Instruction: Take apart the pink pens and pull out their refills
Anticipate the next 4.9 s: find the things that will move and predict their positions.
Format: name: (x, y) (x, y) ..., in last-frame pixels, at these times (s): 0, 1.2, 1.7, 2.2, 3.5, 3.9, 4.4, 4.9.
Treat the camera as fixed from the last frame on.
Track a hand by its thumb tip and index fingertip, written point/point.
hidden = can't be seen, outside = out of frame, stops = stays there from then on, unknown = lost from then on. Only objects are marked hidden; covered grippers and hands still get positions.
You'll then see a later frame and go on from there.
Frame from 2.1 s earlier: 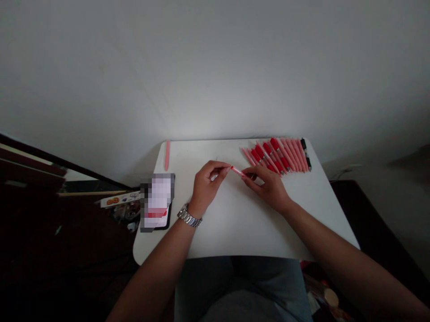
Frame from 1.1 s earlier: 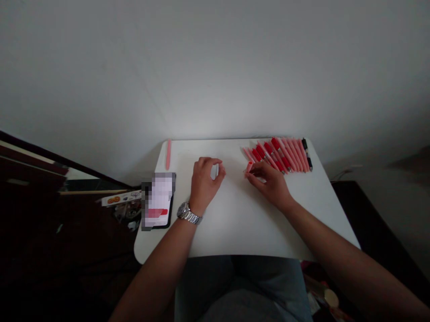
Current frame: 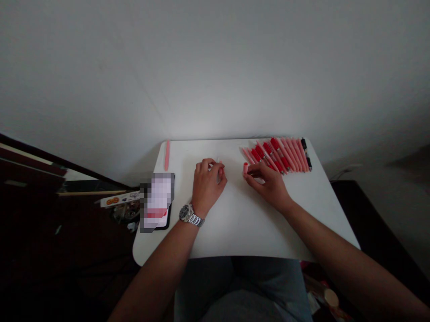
small pink pen plunger: hidden (221, 164) (220, 165) (223, 166) (223, 170) stops

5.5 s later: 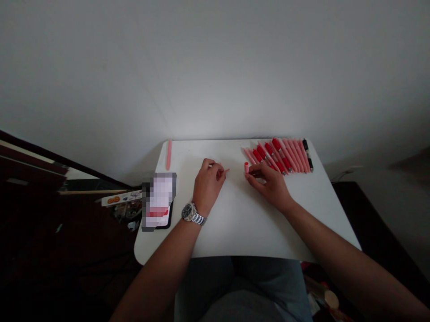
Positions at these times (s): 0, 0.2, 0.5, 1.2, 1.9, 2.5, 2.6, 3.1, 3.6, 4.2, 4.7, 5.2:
left hand: (226, 171)/(225, 172) (225, 171)/(225, 170) (224, 168)/(225, 167) (228, 166)/(227, 165) (227, 165)/(228, 162) (226, 165)/(224, 161) (226, 164)/(224, 161) (229, 167)/(227, 164) (234, 170)/(232, 168) (234, 171)/(233, 168) stops

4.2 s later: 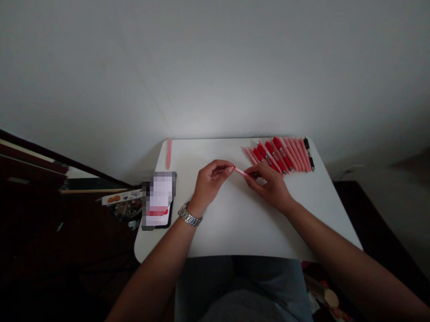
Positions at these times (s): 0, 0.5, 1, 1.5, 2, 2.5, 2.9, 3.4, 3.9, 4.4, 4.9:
pink pen barrel: (245, 174) (245, 174) (245, 174) (246, 172) (250, 168) (247, 168) (250, 167) (251, 167) (250, 167) (251, 166) (253, 164)
white pen refill: (217, 183) (217, 183) (217, 183) (217, 183) (217, 183) (217, 183) (217, 183) (217, 183) (212, 177) (208, 168) (209, 167)
left hand: (233, 170)/(233, 167) (233, 170)/(235, 167) (234, 171)/(235, 167) (229, 166)/(231, 165) (223, 162)/(223, 162) (214, 162)/(216, 160) (212, 167)/(215, 162) (213, 167)/(217, 164) (212, 168)/(215, 166) (208, 169)/(213, 165) (207, 170)/(208, 172)
right hand: (247, 178)/(246, 177) (246, 178)/(245, 177) (246, 178)/(246, 176) (246, 177)/(248, 174) (249, 175)/(252, 172) (247, 174)/(250, 171) (248, 175)/(252, 170) (248, 174)/(252, 169) (248, 175)/(251, 169) (248, 173)/(253, 165) (251, 172)/(256, 160)

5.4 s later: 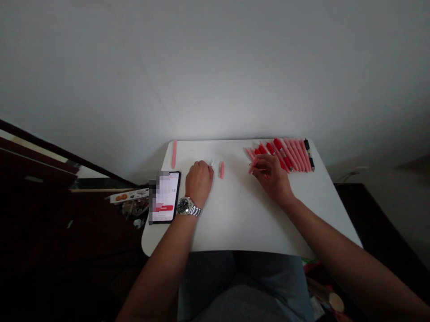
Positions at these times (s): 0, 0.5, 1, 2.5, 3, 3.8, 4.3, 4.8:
pink pen barrel: (254, 164) (250, 166) (252, 164) (247, 172) stops
white pen refill: (210, 164) (216, 157) (227, 153) (218, 155) (224, 158) (230, 161) stops
left hand: (209, 167)/(207, 170) (214, 158)/(214, 162) (226, 155)/(228, 153) (220, 156)/(214, 156) (227, 160)/(221, 159) (233, 164)/(232, 164) (232, 164)/(234, 165) (234, 164)/(236, 166)
right hand: (253, 170)/(257, 160) (250, 174)/(251, 163) (250, 174)/(255, 159) (250, 177)/(246, 172) (250, 178)/(245, 173) (250, 176)/(244, 171) stops

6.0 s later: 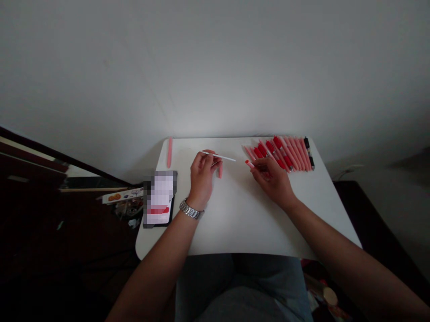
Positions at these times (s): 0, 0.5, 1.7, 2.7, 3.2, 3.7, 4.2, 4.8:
white pen refill: (218, 156) (221, 156) (221, 157) (222, 158) (220, 157) (224, 158) (227, 161) (232, 163)
left hand: (212, 153)/(214, 155) (214, 154)/(216, 156) (216, 155)/(218, 157) (215, 155)/(217, 157) (214, 155)/(216, 157) (218, 156)/(220, 158) (224, 159)/(226, 160) (232, 164)/(233, 164)
right hand: (252, 171)/(253, 166) (253, 171)/(256, 158) (250, 173)/(252, 163) (250, 173)/(252, 160) (251, 174)/(248, 168) (251, 175)/(246, 170) stops

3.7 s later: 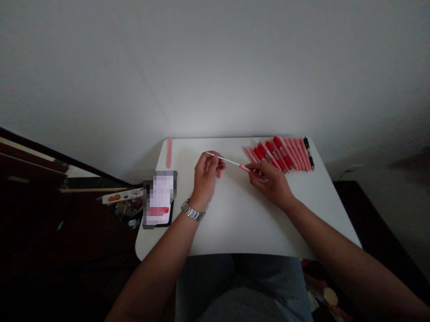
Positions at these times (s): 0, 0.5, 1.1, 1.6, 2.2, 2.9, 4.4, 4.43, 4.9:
white pen refill: (224, 158) (227, 161) (232, 163) (233, 164) (233, 165) (233, 164) (237, 159) stops
left hand: (218, 156)/(220, 158) (225, 159)/(226, 160) (232, 164)/(233, 164) (235, 166)/(236, 166) (237, 168)/(236, 167) (236, 167)/(235, 166) (215, 160)/(218, 158) (214, 161)/(217, 159) (215, 169)/(218, 163)

